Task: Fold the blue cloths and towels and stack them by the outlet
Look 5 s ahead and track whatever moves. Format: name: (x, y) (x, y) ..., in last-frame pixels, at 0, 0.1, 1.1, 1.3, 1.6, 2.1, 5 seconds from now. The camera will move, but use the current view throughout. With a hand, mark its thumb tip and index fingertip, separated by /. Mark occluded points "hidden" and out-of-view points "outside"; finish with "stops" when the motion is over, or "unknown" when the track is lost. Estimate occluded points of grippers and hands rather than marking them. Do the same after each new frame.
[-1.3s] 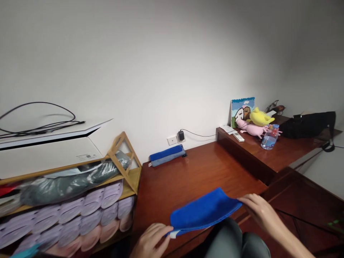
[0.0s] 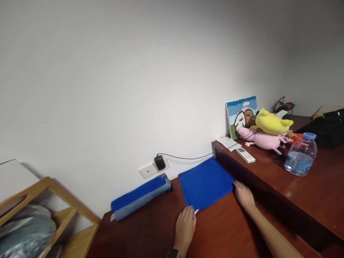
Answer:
blue microfiber towel: (206, 183) (206, 185) (212, 190) stops
blue microfiber towel: (139, 192) (139, 192) (139, 192) (139, 192) (134, 200) (105, 255) outside
left hand: (191, 214)/(196, 209) (192, 216)/(196, 210) outside outside outside outside unknown
right hand: (238, 188)/(233, 183) (240, 189)/(234, 184) (224, 213)/(222, 208) (181, 203)/(180, 204) (160, 188)/(159, 183) (144, 250)/(142, 240) outside

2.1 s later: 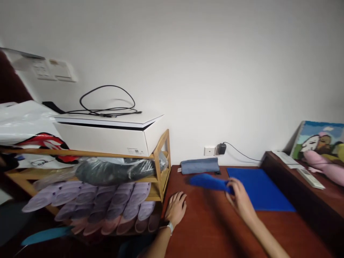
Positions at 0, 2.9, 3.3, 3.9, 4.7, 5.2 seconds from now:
blue microfiber towel: (211, 183) (229, 255) outside (236, 257) (236, 257) (244, 246)
right hand: (226, 194)/(223, 189) outside outside (239, 231)/(235, 217) (284, 220)/(279, 211) (286, 217)/(280, 211)

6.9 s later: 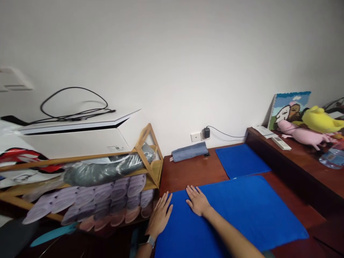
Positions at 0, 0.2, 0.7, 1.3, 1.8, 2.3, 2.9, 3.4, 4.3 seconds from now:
left hand: (171, 206)/(172, 194) (171, 205)/(172, 193) (169, 203)/(171, 192) (190, 198)/(190, 187) (178, 199)/(178, 188) (184, 197)/(183, 186) (180, 227)/(176, 210) (199, 227)/(197, 210) (167, 239)/(169, 222)
right hand: (186, 200)/(186, 188) (213, 195)/(212, 184) (256, 181)/(256, 174) (203, 196)/(201, 185) (254, 183)/(254, 175) (246, 184)/(245, 175) (254, 207)/(251, 195) (256, 206)/(252, 194) (272, 203)/(268, 193)

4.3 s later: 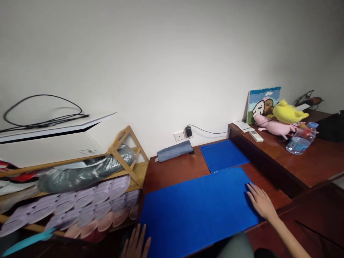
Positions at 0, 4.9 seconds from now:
blue microfiber towel: (196, 209) (204, 212)
left hand: (147, 235)/(151, 220) (246, 212)/(244, 209)
right hand: (247, 192)/(245, 183) (218, 160)/(218, 162)

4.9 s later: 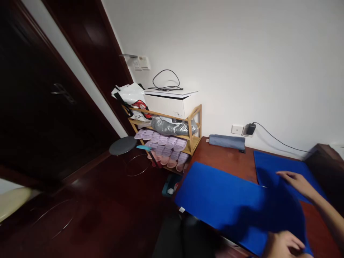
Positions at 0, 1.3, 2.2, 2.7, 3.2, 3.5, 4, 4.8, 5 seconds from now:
blue microfiber towel: (245, 206) (197, 196) outside (240, 207) (226, 183) (225, 189) (222, 188) (227, 200) (227, 193)
left hand: (303, 249)/(297, 244) (172, 191)/(172, 193) (191, 171)/(187, 168) (206, 148)/(204, 148) (214, 193)/(218, 184) (215, 199)/(217, 188) (227, 205)/(226, 194) (232, 198)/(234, 189) (232, 194)/(235, 185)
right hand: (278, 173)/(275, 176) (212, 159)/(212, 160) (331, 221)/(320, 212) (271, 166)/(269, 166) (233, 197)/(236, 187) (232, 201)/(236, 190) (233, 195)/(231, 183) (243, 187)/(243, 178) (244, 187)/(247, 180)

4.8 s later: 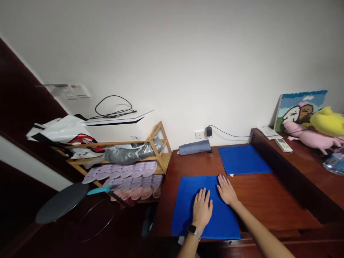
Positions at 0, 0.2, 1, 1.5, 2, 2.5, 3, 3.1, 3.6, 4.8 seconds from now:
blue microfiber towel: (204, 205) (203, 198) stops
left hand: (211, 200)/(210, 190) (211, 195)/(211, 186) (194, 183)/(193, 176) (184, 182)/(183, 175) (219, 184)/(217, 176) (188, 182)/(186, 174) (207, 187)/(206, 177) (217, 191)/(215, 181) (191, 193)/(189, 184) (186, 209)/(185, 197)
right hand: (218, 185)/(217, 176) (219, 184)/(220, 176) (220, 184)/(222, 176) (219, 182)/(220, 174) (221, 183)/(220, 175) (218, 181)/(220, 173) (221, 187)/(222, 177) (220, 191)/(220, 180) (219, 190)/(221, 181) (220, 200)/(222, 190)

